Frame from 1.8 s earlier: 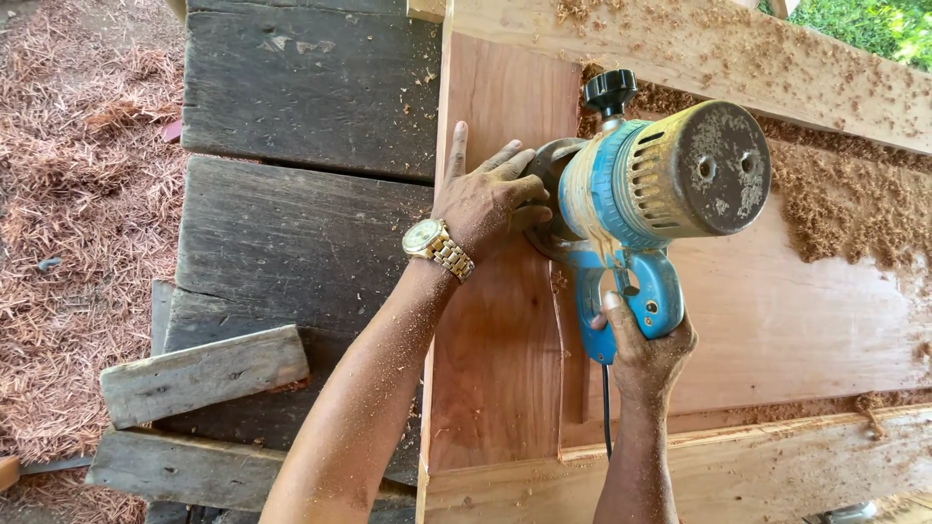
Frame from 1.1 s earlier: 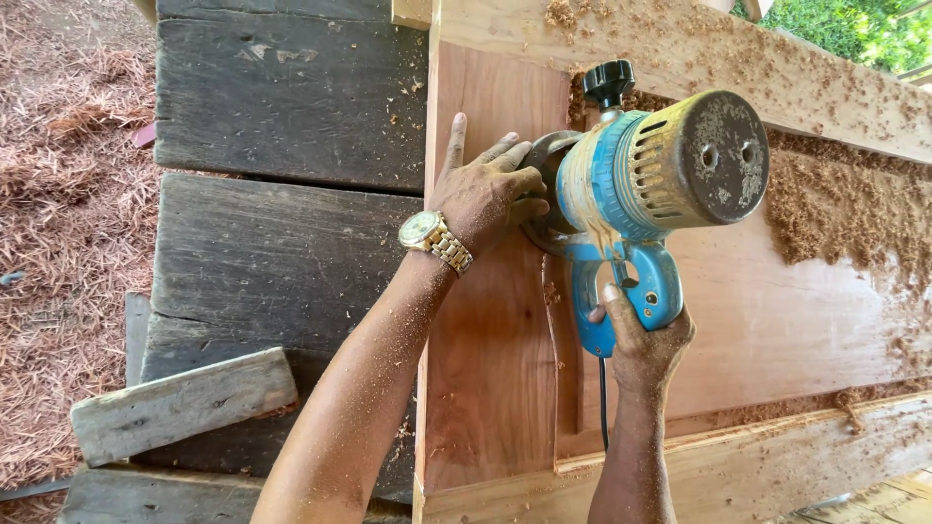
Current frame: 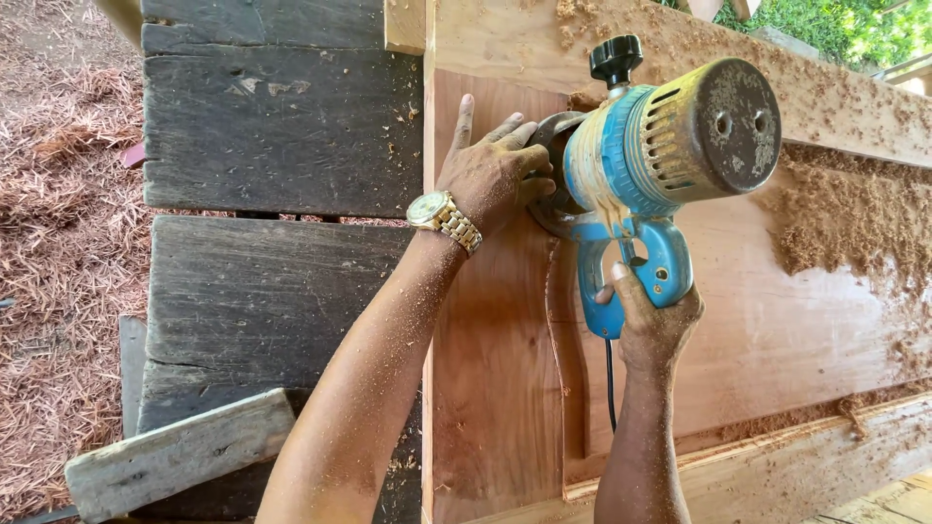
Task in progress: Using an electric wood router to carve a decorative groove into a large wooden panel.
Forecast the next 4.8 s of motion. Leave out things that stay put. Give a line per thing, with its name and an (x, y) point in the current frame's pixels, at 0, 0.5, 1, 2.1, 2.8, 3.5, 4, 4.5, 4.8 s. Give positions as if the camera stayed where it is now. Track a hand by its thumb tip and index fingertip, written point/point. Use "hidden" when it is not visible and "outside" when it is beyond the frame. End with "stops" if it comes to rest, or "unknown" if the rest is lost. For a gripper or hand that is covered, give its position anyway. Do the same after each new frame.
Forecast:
blue electric wood router: (647, 164) (647, 148) (643, 140) (663, 140) (669, 148) (655, 148) (644, 153) (648, 164) (651, 157)
left hand: (548, 184)/(540, 174) (550, 167)/(544, 156) (546, 161)/(542, 150) (563, 165)/(560, 147) (568, 164)/(567, 146) (550, 163)/(556, 150) (544, 165)/(540, 141) (553, 170)/(546, 128) (553, 165)/(566, 138)
right hand: (620, 266)/(635, 237) (620, 251)/(639, 221) (616, 244)/(636, 212) (630, 236)/(648, 213) (637, 243)/(655, 218) (624, 242)/(635, 220) (610, 245)/(621, 224) (607, 255)/(624, 234) (610, 249)/(624, 231)

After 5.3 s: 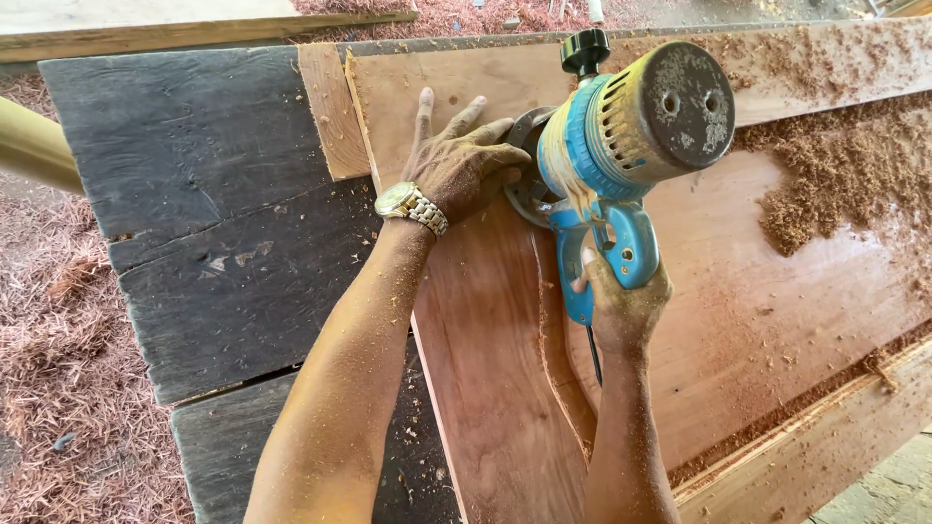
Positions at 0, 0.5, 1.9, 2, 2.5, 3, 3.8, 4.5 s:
blue electric wood router: (612, 150) (603, 153) (595, 141) (596, 139) (590, 138) (599, 150) (597, 153) (603, 159)
left hand: (515, 175)/(524, 163) (513, 174)/(519, 166) (509, 170)/(500, 154) (509, 169)/(499, 154) (503, 173)/(500, 160) stops

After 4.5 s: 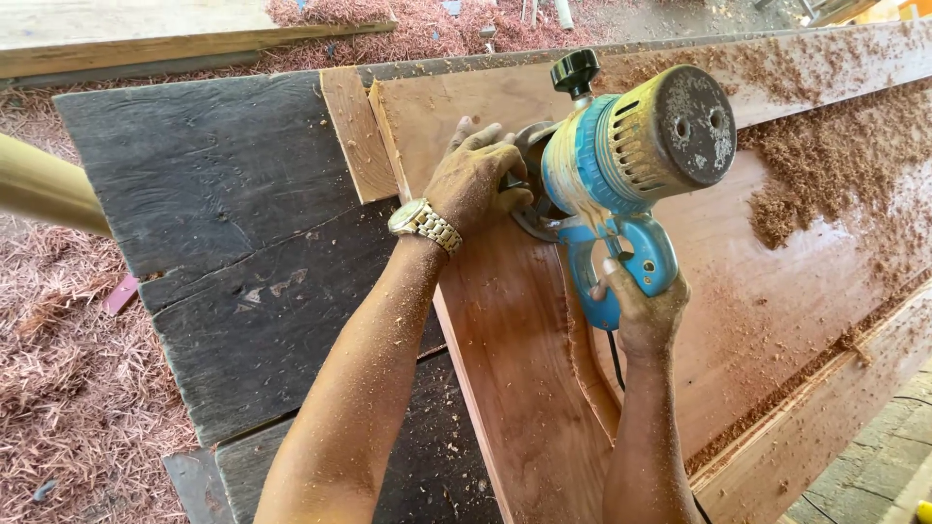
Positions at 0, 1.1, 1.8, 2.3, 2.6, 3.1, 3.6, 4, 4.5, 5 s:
blue electric wood router: (616, 166) (623, 168) (621, 172) stops
left hand: (522, 197)/(516, 175) (528, 196)/(518, 182) (520, 193)/(517, 181) (527, 194)/(519, 181) (533, 194)/(538, 182) (530, 190)/(552, 175) (539, 191)/(541, 182) stops
right hand: (610, 263)/(625, 231) (608, 265)/(630, 238) (596, 268)/(615, 234) (591, 273)/(624, 243) (600, 273)/(629, 242) (600, 273)/(624, 248) (598, 279)/(627, 250) (585, 327)/(652, 313) (520, 337)/(598, 332) (537, 358)/(614, 366)

